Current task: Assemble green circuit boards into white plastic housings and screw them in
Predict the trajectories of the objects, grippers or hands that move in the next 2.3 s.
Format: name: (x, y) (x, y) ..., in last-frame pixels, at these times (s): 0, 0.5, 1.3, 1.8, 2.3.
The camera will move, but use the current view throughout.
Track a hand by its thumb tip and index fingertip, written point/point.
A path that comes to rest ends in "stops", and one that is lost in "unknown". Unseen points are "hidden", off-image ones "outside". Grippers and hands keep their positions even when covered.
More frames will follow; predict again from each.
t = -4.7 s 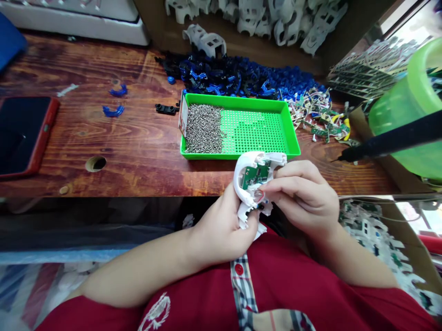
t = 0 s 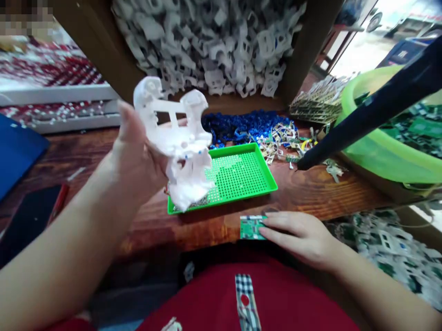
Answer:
white plastic housing: (180, 145) (198, 251) (209, 249) (226, 246) (230, 250)
green circuit board: (254, 227) (247, 228) (248, 223) (229, 245) (220, 239)
left hand: (121, 101)/(195, 107) (165, 233)/(203, 228) (184, 229)/(213, 227) (197, 232)/(223, 222) (201, 233)/(225, 222)
right hand: (280, 236)/(267, 231) (263, 227)/(245, 225) (263, 222)/(254, 219) (245, 263)/(241, 255) (234, 257)/(233, 251)

